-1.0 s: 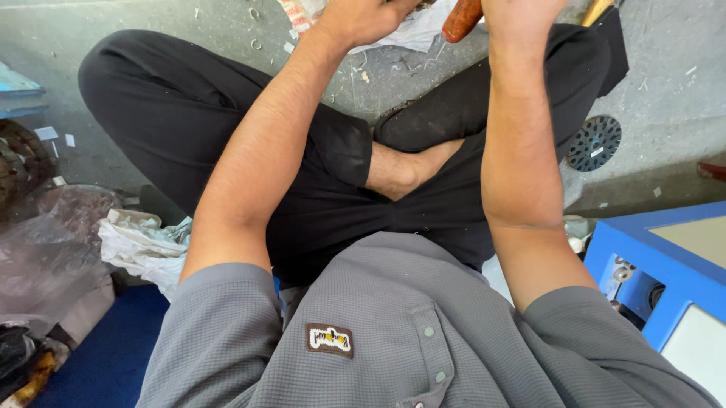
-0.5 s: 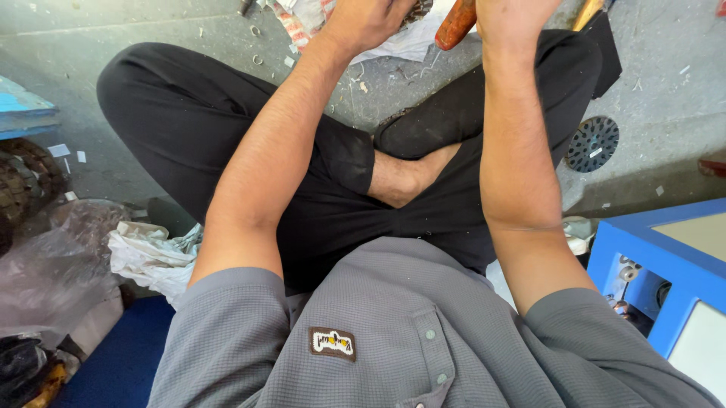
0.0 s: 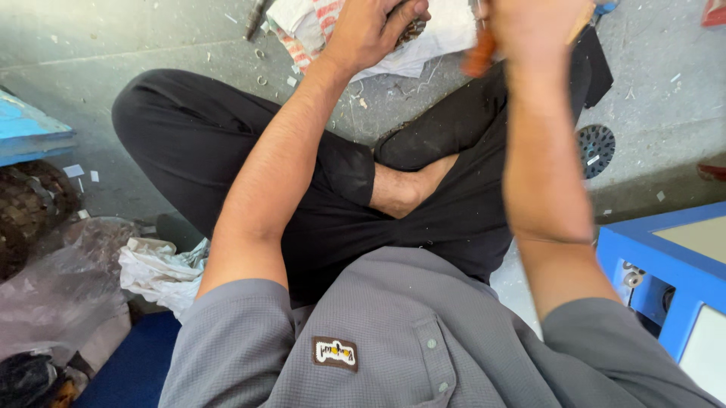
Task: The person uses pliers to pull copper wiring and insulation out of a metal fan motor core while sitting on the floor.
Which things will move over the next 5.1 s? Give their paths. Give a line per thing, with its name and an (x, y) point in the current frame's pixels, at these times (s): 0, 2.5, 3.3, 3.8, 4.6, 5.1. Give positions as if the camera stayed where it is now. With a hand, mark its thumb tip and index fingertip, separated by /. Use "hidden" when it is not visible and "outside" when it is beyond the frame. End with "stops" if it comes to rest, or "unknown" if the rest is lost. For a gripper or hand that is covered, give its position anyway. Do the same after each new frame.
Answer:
hammer with orange-brown wooden handle: (482, 51) (504, 85) (487, 83) (484, 77) (714, 94) outside
screwdriver with teal and red handle: hidden (521, 18) (484, 25) hidden hidden outside
metal fan motor core with copper windings: (410, 27) (407, 27) (403, 38) (406, 34) (414, 27) (426, 37)
left hand: (420, 4)/(417, 12) (385, 33)/(390, 21) (387, 29)/(388, 27) unknown
right hand: outside (539, 27)/outside (519, 24)/outside (511, 9)/(553, 5) (629, 41)/(614, 54) (673, 52)/(660, 64)

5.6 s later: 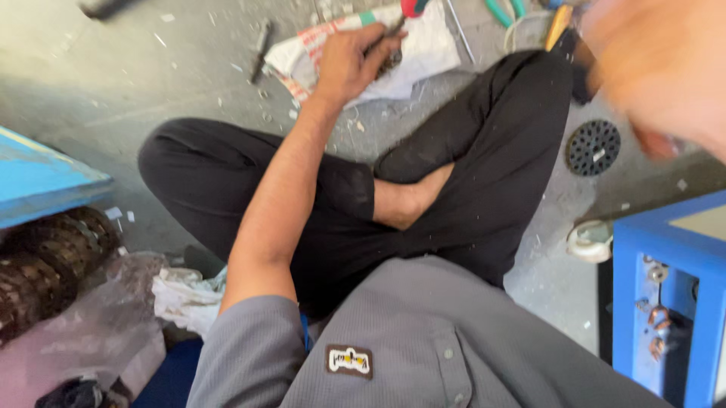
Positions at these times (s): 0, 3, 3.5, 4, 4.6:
hammer with orange-brown wooden handle: (653, 138) hidden (678, 76) (659, 149) (661, 144)
screwdriver with teal and red handle: (412, 7) hidden (392, 22) (410, 11) (410, 21)
metal fan motor core with copper windings: (388, 58) hidden (366, 66) (379, 61) (378, 67)

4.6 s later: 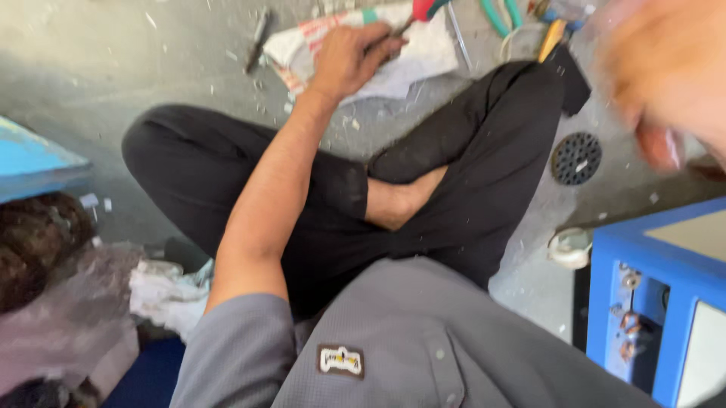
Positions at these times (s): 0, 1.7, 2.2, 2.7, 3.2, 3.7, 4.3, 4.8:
hammer with orange-brown wooden handle: (658, 143) (458, 92) (443, 89) (443, 91) (441, 92) (440, 93) (645, 152) (699, 158)
screwdriver with teal and red handle: (422, 9) hidden hidden hidden hidden hidden (433, 14) (434, 19)
metal fan motor core with copper windings: (387, 53) hidden hidden (377, 64) (375, 67) (378, 64) (381, 60) (385, 69)
right hand: (660, 38)/(682, 49) (499, 29)/(534, 26) (478, 27)/(515, 21) (471, 30)/(513, 23) (469, 31)/(513, 25) (465, 24)/(493, 26) (636, 60)/(649, 80) (643, 53)/(658, 76)

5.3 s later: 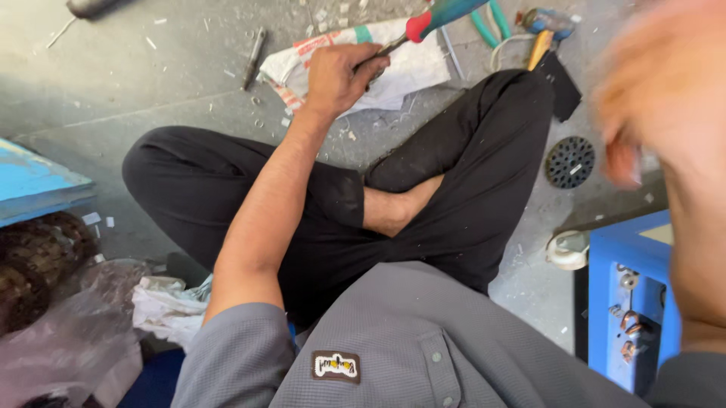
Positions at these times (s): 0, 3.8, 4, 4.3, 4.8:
hammer with orange-brown wooden handle: (622, 159) (414, 111) (420, 111) (428, 110) (491, 121)
screwdriver with teal and red handle: (420, 26) hidden hidden (413, 57) (419, 44)
metal fan motor core with copper windings: (371, 75) hidden hidden (378, 82) (388, 90)
right hand: (584, 56)/(602, 82) (430, 52)/(474, 38) (431, 46)/(473, 35) (434, 35)/(484, 24) (500, 27)/(530, 27)

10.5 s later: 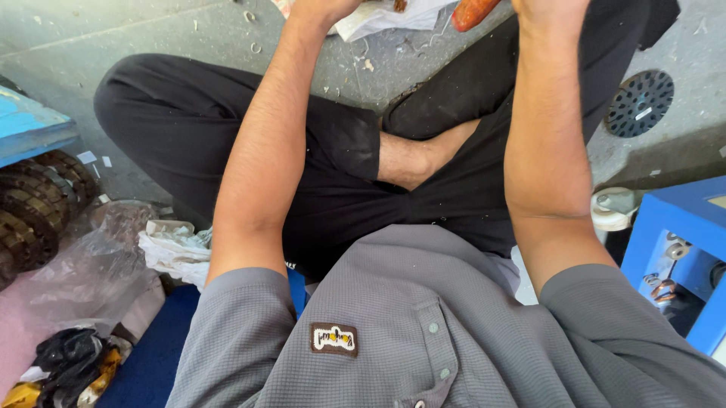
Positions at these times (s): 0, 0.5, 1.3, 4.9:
hammer with orange-brown wooden handle: hidden (488, 27) outside hidden

